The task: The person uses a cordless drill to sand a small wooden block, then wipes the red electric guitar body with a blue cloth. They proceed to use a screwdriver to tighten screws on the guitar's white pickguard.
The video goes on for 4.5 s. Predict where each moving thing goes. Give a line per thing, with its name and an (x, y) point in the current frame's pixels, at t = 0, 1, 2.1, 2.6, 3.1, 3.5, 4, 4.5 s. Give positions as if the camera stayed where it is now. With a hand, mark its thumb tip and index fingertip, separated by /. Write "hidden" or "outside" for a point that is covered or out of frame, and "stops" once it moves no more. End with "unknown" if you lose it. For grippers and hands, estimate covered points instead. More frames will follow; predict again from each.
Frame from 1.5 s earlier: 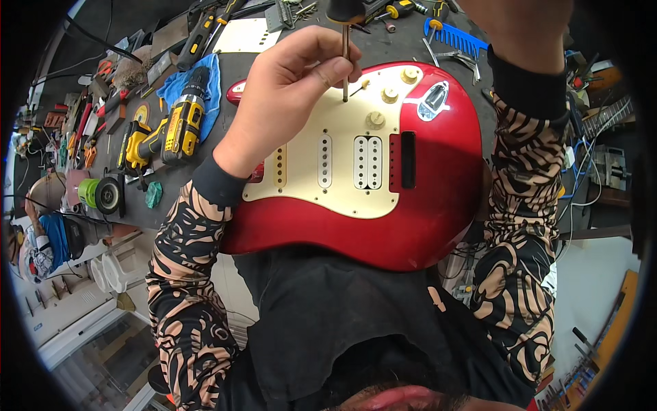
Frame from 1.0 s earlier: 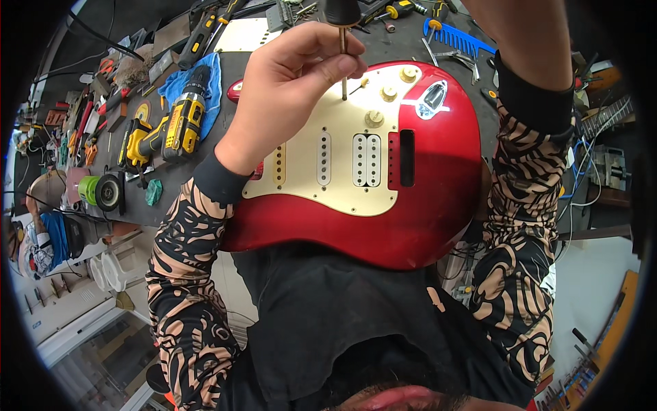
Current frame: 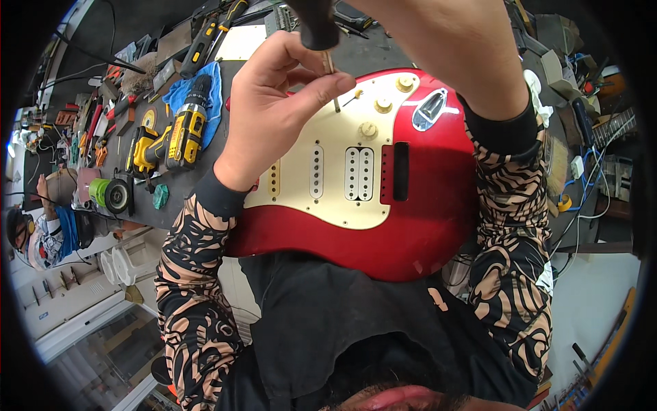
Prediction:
yellow and black cordless drill: (178, 130) (178, 130) (178, 130) (177, 133) (121, 178) (171, 297) (221, 312) (234, 303)
long black and yellow screwdriver: (323, 47) (199, 37) (257, 70) stops
small metal screw: hidden hidden hidden hidden hidden hidden (168, 296) (186, 285)
left hand: (333, 75)/(334, 60) (199, 7)/(215, 16) (131, 181)/(132, 151) (165, 153)/(168, 117) (130, 202)/(103, 165) (186, 316)/(178, 286) (228, 313)/(195, 296) (201, 292)/(225, 274)
right hand: outside (369, 54)/(378, 48) (467, 97)/(461, 82) (380, 189)/(371, 165) (356, 205)/(343, 186) (162, 280)/(149, 268) (168, 288)/(159, 291) (192, 281)/(175, 277)

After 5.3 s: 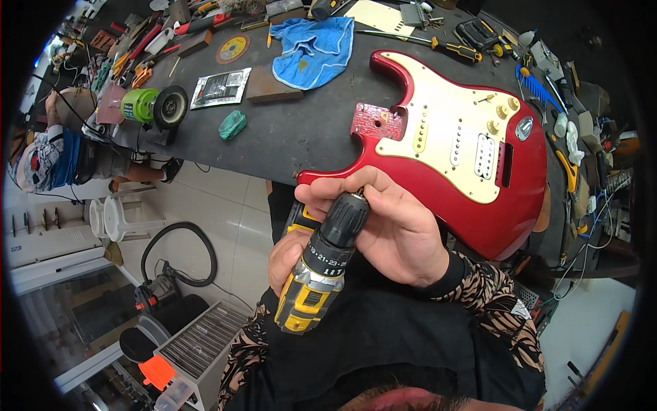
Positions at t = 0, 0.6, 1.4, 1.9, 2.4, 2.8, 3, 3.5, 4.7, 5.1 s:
yellow and black cordless drill: (316, 270) (319, 269) (324, 285) (245, 259) (203, 258) (218, 212) (230, 196) (228, 227) (248, 225) (245, 224)
brown rectangular block: (272, 87) (272, 87) (272, 87) (272, 87) (296, 31) outside outside (303, 73) (315, 76) (312, 79)
small metal screw: (361, 191) (365, 191) (379, 200) (256, 155) (225, 172) (268, 100) (300, 85) (319, 118) (324, 128) (320, 130)
left hand: (310, 260)/(298, 235) (280, 248)/(319, 236) (309, 253)/(326, 238) (262, 251)/(224, 223) (223, 266)/(208, 219) (246, 222)/(214, 161) (256, 210)/(230, 142) (253, 248)/(258, 195) (267, 246)/(272, 198) (264, 245)/(269, 199)
right hand: (374, 186)/(348, 183) (380, 181)/(349, 178) (347, 226)/(348, 234) (337, 152)/(327, 111) (239, 52)/(236, 29) outside outside (311, 13)/(254, 44) (337, 22)/(272, 46) (333, 25)/(266, 53)

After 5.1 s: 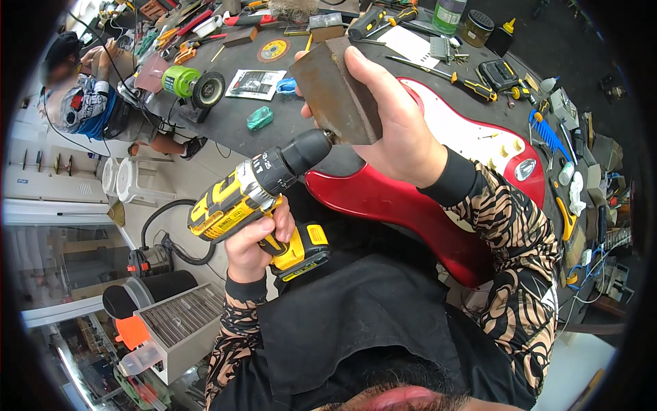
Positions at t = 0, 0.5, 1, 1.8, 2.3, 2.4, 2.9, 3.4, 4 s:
yellow and black cordless drill: (255, 199) (238, 200) (230, 207) (233, 206) (232, 206) stops
brown rectangular block: (335, 92) (304, 97) (286, 105) (291, 105) (295, 107) (296, 108) (298, 109) stops
small metal screw: (335, 137) (304, 134) (292, 141) (295, 142) (293, 142) (293, 143) (289, 140) (288, 139) (292, 145)
left hand: (266, 223)/(279, 186) (250, 220)/(262, 190) (241, 224)/(253, 197) (242, 223)/(256, 190) (239, 225)/(255, 193) stops
right hand: (357, 52)/(301, 64) (317, 53)/(274, 80) (294, 62)/(259, 90) (301, 61)/(262, 88) (304, 61)/(265, 89) (305, 62)/(265, 89) (308, 68)/(267, 92) stops

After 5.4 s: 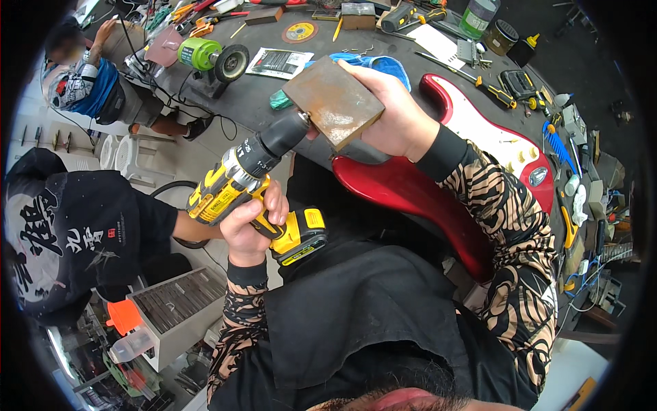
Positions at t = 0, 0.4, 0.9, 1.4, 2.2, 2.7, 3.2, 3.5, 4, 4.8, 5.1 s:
small metal screw: (308, 114) (303, 110) (303, 112) (303, 112) (305, 113) (305, 113) (309, 115) (307, 114) (295, 107) (303, 111) (305, 112)
right hand: (343, 62)/(307, 81) (343, 64)/(306, 82) (343, 65)/(305, 81) (343, 68)/(307, 82) (344, 65)/(307, 80) (342, 60)/(313, 70) (332, 65)/(306, 78) (331, 72)/(303, 79) (329, 72)/(304, 83) (330, 65)/(306, 81) (328, 67)/(309, 80)

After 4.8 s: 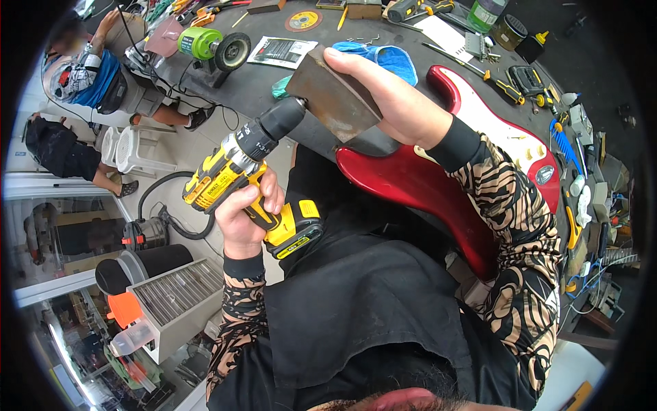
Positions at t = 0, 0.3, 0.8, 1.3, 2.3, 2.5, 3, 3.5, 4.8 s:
left hand: (249, 190)/(265, 161) (251, 190)/(267, 160) (257, 190)/(269, 160) (263, 192)/(270, 158) (257, 187)/(270, 162) (255, 186)/(269, 162) (256, 186)/(271, 163) (256, 187)/(272, 163) (265, 191)/(274, 165)

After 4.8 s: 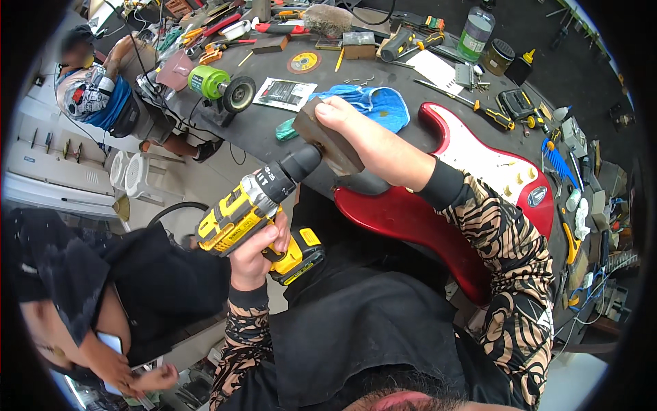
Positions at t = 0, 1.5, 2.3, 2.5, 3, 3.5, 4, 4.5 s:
left hand: (270, 228)/(278, 204) (291, 234)/(271, 177) (294, 231)/(271, 180) (294, 233)/(273, 180) (281, 230)/(264, 177) (269, 227)/(270, 195) stops
right hand: (322, 107)/(308, 120) (331, 99)/(315, 108) (332, 100)/(316, 110) (332, 99)/(316, 111) (325, 109)/(313, 125) (321, 114)/(307, 131) stops

